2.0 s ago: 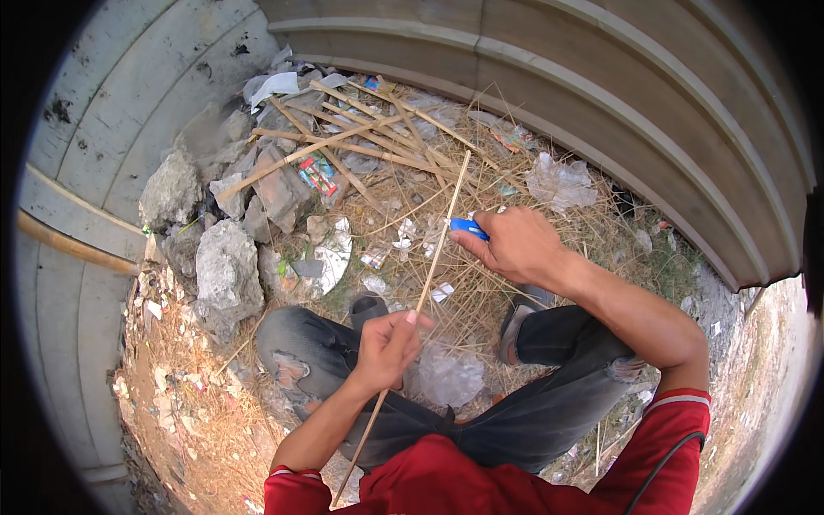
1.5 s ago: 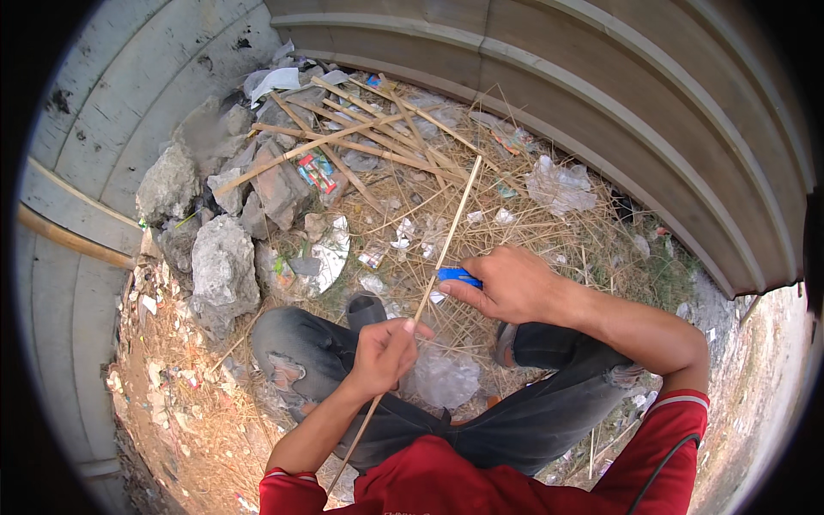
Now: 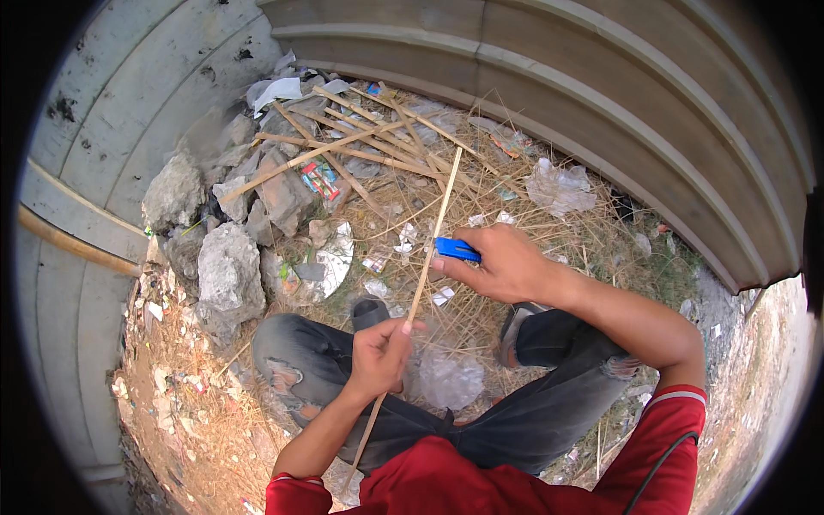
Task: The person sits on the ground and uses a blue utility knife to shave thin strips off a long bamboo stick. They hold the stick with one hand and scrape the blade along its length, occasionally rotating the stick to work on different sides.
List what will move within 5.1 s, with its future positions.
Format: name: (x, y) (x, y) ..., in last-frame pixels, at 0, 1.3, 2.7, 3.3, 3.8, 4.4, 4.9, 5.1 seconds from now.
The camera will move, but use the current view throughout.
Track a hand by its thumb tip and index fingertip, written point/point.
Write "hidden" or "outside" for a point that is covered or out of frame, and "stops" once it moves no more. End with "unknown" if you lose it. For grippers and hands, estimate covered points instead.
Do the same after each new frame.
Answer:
long bamboo stick: (418, 294) (448, 277) (445, 280) (447, 279) (445, 280) (473, 308) (457, 283) (459, 289)
blue utility knife: (461, 251) (498, 201) (500, 205) (563, 162) (471, 279) (595, 113) (567, 170) (551, 185)
left hand: (408, 326)/(423, 326) (433, 330)/(437, 312) (421, 331)/(438, 313) (422, 336)/(429, 313) (436, 324)/(434, 296) (434, 362)/(438, 333) (427, 351)/(429, 322) (430, 351)/(431, 323)
right hand: (441, 265)/(466, 264) (468, 219)/(478, 228) (485, 213)/(511, 228) (560, 167)/(573, 194) (463, 288)/(488, 279) (584, 123)/(590, 156) (531, 179)/(543, 172) (520, 197)/(529, 187)

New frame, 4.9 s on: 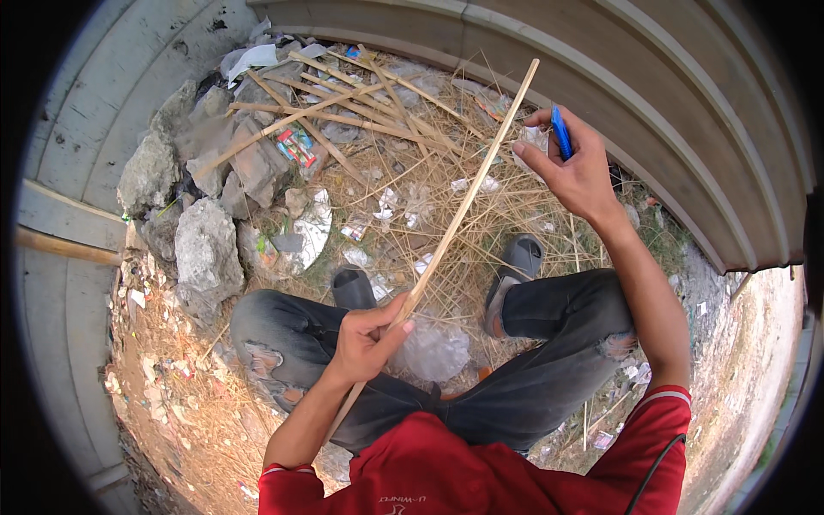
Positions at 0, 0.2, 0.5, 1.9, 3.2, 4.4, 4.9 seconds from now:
long bamboo stick: (439, 254) (442, 260) (452, 268) (402, 238) (434, 227) (414, 219) (428, 246)
blue utility knife: (561, 134) (543, 149) (620, 103) (537, 133) (521, 149) (442, 239) (498, 134)
left hand: (409, 328)/(410, 296) (412, 327)/(413, 297) (415, 334)/(418, 305) (384, 291)/(412, 279) (413, 253)/(423, 240) (406, 252)/(408, 227) (418, 271)/(426, 247)
right hand: (522, 142)/(534, 135) (509, 161)/(519, 150) (583, 96)/(581, 108) (512, 135)/(515, 156) (484, 151)/(485, 173) (436, 252)/(453, 239) (484, 141)/(502, 156)

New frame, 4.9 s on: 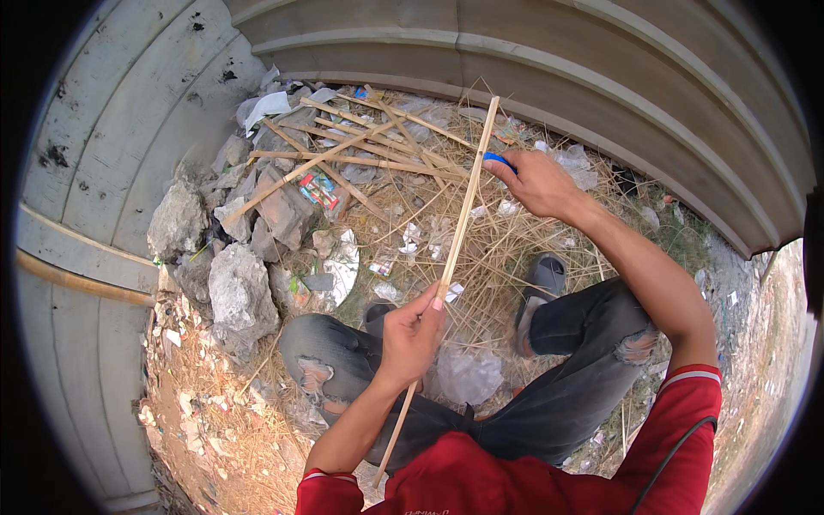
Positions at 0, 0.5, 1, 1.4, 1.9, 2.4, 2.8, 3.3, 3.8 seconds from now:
long bamboo stick: (447, 277) (455, 272) (418, 271) (422, 274) (425, 280) (448, 307) (420, 280) (425, 281) (449, 303)
blue utility knife: (501, 162) (594, 123) (447, 277) (449, 282) (453, 231) (598, 140) (473, 223) (450, 265) (511, 174)
left hand: (439, 300)/(446, 277) (434, 326)/(447, 305) (409, 285)/(429, 271) (413, 289)/(434, 279) (419, 299)/(436, 287) (430, 340)/(446, 328) (420, 295)/(424, 274) (423, 286)/(431, 270) (438, 318)/(451, 305)
right hand: (488, 172)/(508, 182) (591, 125)/(599, 149) (441, 286)/(463, 280) (438, 294)/(452, 281) (454, 227)/(476, 229) (584, 142)/(595, 162) (463, 232)/(485, 234) (446, 278)/(464, 270) (503, 175)/(521, 186)

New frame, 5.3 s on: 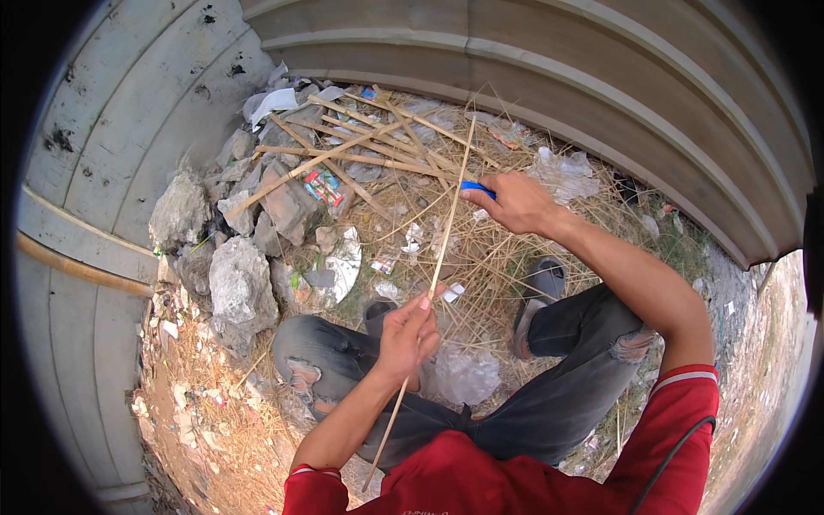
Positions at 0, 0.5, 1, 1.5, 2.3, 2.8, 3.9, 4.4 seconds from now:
long bamboo stick: (433, 288) (436, 296) (421, 265) (447, 289) (423, 274) (419, 283) (510, 300) (537, 196)
blue utility knife: (480, 188) (465, 222) (447, 263) (494, 172) (458, 212) (448, 235) (567, 162) (557, 164)
left hand: (424, 300)/(442, 289) (426, 327)/(436, 307) (421, 282)/(423, 260) (442, 313)/(449, 293) (419, 291)/(428, 270) (418, 293)/(433, 279) (478, 307)/(505, 297) (495, 429)/(490, 431)
right hand: (465, 197)/(486, 203) (563, 138)/(572, 166) (440, 274)/(463, 267) (490, 174)/(511, 186) (451, 222)/(477, 225) (449, 228)/(476, 228) (530, 183)/(527, 182) (532, 180)/(534, 182)

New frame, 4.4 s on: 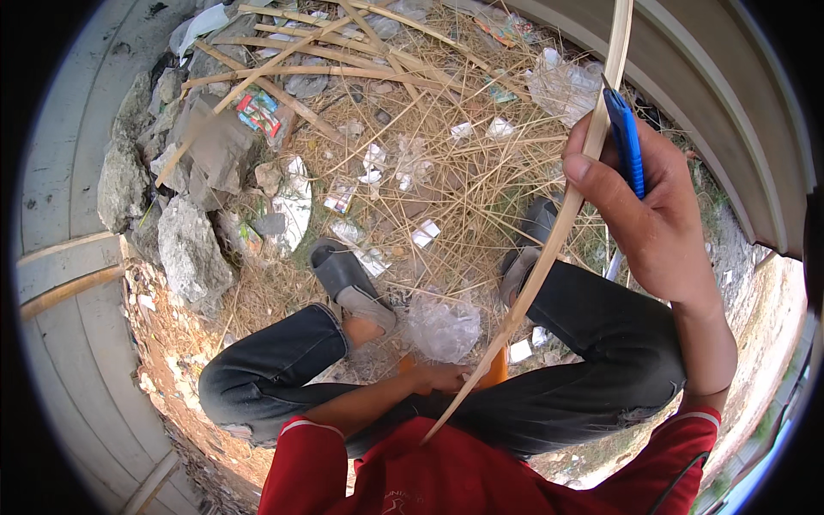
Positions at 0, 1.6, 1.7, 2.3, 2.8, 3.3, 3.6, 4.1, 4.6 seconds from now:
long bamboo stick: (573, 200) (475, 172) (469, 171) (420, 190) (471, 205) (444, 193) (464, 175) (433, 186) (473, 208)
blue utility knife: (628, 144) (576, 67) (560, 78) (449, 205) (533, 51) (482, 104) (516, 67) (471, 154) (588, 32)
left hand: (473, 390)/(469, 385) (464, 208)/(475, 141) (455, 204)/(470, 142) (409, 192)/(426, 156) (473, 204)/(487, 174) (436, 202)/(464, 176) (451, 200)/(464, 171) (433, 191)/(439, 159) (456, 245)/(469, 205)
right hand: (571, 166)/(572, 162) (532, 72)/(534, 103) (522, 85)/(526, 114) (438, 218)/(461, 214) (532, 66)/(553, 96) (459, 112)/(481, 136) (485, 76)/(505, 104) (458, 168)/(488, 169) (575, 33)/(594, 58)

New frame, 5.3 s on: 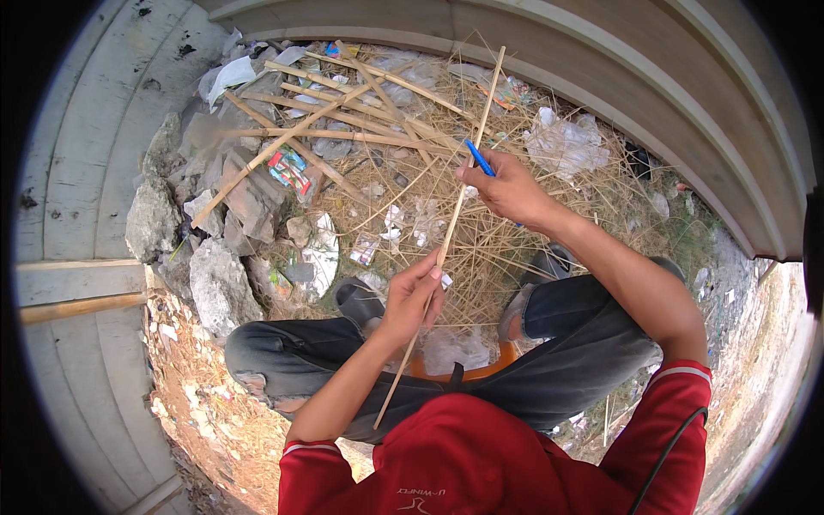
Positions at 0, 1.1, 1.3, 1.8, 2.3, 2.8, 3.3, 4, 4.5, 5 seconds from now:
long bamboo stick: (448, 236) (425, 233) (428, 233) (432, 228) (420, 236) (483, 257) (424, 242) (478, 252) (446, 241) (485, 270)
blue utility knife: (480, 160) (506, 155) (457, 241) (525, 132) (444, 243) (453, 223) (464, 200) (541, 96) (532, 116) (504, 165)
left hand: (439, 274)/(444, 244) (425, 260)/(424, 230) (425, 260)/(426, 230) (426, 278)/(430, 242) (414, 259)/(420, 234) (448, 301)/(465, 277) (411, 265)/(425, 238) (448, 305)/(464, 274) (433, 284)/(439, 248) (452, 320)/(461, 286)
right hand: (457, 173)/(466, 187) (494, 162)/(512, 170) (451, 246)/(472, 242) (512, 131)/(531, 153) (435, 251)/(457, 246) (565, 92)/(573, 120) (450, 208)/(477, 215) (537, 100)/(550, 127) (519, 115)/(536, 141) (624, 75)/(623, 101)

